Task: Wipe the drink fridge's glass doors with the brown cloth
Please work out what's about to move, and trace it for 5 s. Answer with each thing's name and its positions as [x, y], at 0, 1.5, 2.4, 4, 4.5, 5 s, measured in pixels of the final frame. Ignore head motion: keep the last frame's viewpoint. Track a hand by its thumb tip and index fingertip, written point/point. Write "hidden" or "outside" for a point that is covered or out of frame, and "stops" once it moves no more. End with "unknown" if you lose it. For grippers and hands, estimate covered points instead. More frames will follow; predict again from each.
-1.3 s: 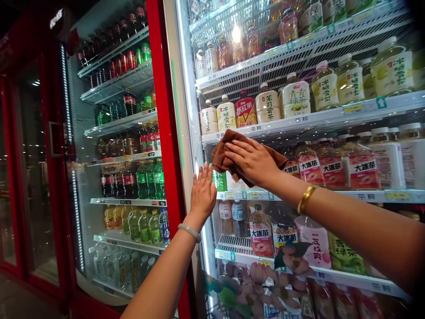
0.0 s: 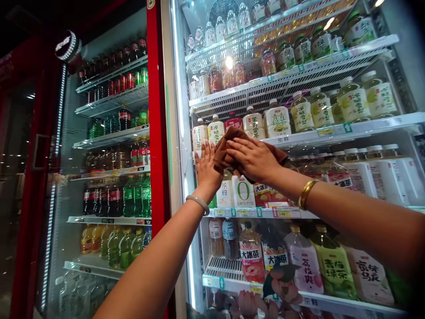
brown cloth: [244, 151] [319, 132] [325, 131] [383, 116] [416, 109] outside
left hand: [220, 161]/[216, 144] [251, 153]/[249, 134] [261, 153]/[261, 134] [313, 143]/[309, 123] stops
right hand: [238, 161]/[229, 151] [299, 149]/[290, 135] [303, 151]/[295, 136] [365, 135]/[363, 111] [385, 128]/[382, 105] [408, 122]/[415, 92]

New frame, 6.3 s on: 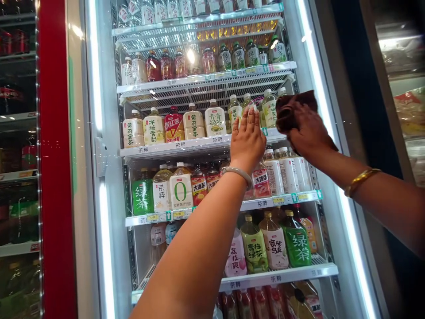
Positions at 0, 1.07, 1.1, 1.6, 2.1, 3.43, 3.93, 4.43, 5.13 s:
brown cloth: [300, 116] [278, 121] [278, 125] [279, 134] [281, 135] [266, 123] [249, 130] [267, 107] [291, 73]
left hand: [260, 132]/[258, 112] [261, 134]/[258, 112] [261, 134]/[258, 112] [256, 139]/[255, 119] [253, 142]/[252, 123] [244, 141]/[249, 127] unknown
right hand: [289, 130]/[288, 109] [274, 137]/[269, 118] [272, 141]/[264, 121] [272, 150]/[261, 132] [270, 151]/[264, 134] [261, 132]/[252, 110] [240, 145]/[230, 125] unknown

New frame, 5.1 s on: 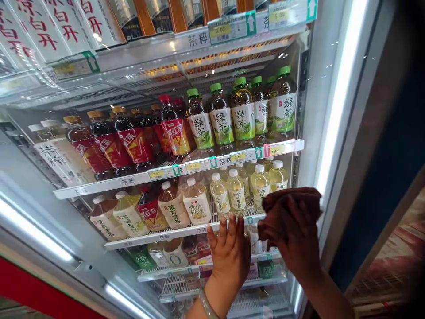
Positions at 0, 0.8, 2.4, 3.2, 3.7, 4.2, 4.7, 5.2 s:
brown cloth: [290, 215] [246, 218] [157, 250] [134, 252] [102, 258] [73, 259] [54, 249] [22, 220]
left hand: [243, 235]/[242, 216] [217, 232]/[217, 214] [115, 252]/[104, 233] [90, 252]/[66, 237] [77, 257]/[54, 240] [70, 259]/[37, 245] [52, 253]/[14, 239] [27, 234]/outside
right hand: [272, 229]/[279, 213] [238, 232]/[232, 219] [156, 257]/[138, 244] [128, 256]/[118, 244] [99, 266]/[89, 253] [70, 266]/[52, 260] [47, 259]/[29, 250] [18, 237]/outside

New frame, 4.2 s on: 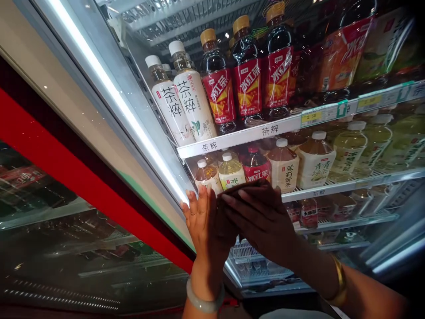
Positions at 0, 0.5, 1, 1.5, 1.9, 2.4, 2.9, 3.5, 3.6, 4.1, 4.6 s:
brown cloth: [246, 209] [235, 196] [227, 151] [282, 108] [329, 60] [383, 79] [416, 78] outside outside outside outside
left hand: [224, 212]/[211, 192] [210, 205]/[194, 184] [196, 180]/[177, 151] [208, 141]/[188, 74] [214, 133]/[199, 67] [281, 117]/[301, 21] [300, 103]/outside [342, 98]/outside [347, 92]/outside [378, 82]/outside [377, 80]/outside
right hand: [242, 217]/[225, 210] [227, 207]/[209, 197] [224, 175]/[203, 157] [254, 141]/[242, 102] [299, 103]/[290, 38] [344, 110]/[340, 65] [378, 103]/[379, 58] [422, 73]/outside outside outside outside

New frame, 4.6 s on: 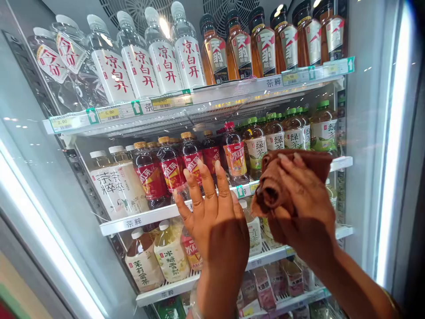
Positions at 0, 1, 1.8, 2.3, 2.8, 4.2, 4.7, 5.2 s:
brown cloth: [290, 183] [293, 185] [335, 168] [354, 161] [380, 141] [413, 34] [387, 35] [341, 31]
left hand: [226, 195]/[218, 163] [255, 186]/[245, 154] [300, 180]/[297, 148] [324, 171]/[313, 138] [344, 156]/[343, 124] [359, 47]/outside [332, 52]/outside [304, 40]/outside
right hand: [273, 197]/[270, 166] [282, 196]/[271, 175] [322, 180]/[325, 149] [341, 177]/[340, 151] [361, 158]/[369, 126] [383, 42]/outside [362, 42]/outside [324, 39]/outside

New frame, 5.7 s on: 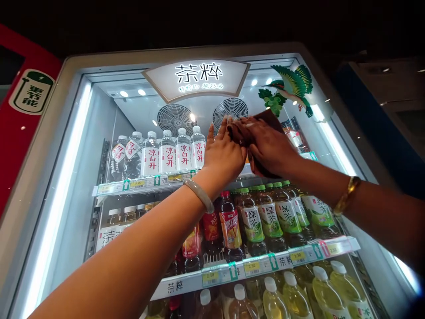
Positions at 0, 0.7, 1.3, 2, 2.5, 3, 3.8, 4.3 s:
brown cloth: [259, 139] [240, 144] [202, 145] [194, 145] [166, 152] [143, 157] [129, 146] [114, 153]
left hand: [244, 145]/[240, 126] [204, 149]/[205, 127] [182, 155]/[186, 134] [157, 157]/[162, 131] [134, 161]/[140, 137] [120, 159]/[122, 137] [95, 161]/[105, 138] [87, 166]/[94, 140]
right hand: [251, 144]/[240, 123] [226, 150]/[220, 126] [189, 153]/[182, 130] [177, 155]/[173, 130] [147, 160]/[145, 134] [123, 162]/[119, 144] [103, 149]/[101, 137] [89, 157]/[86, 147]

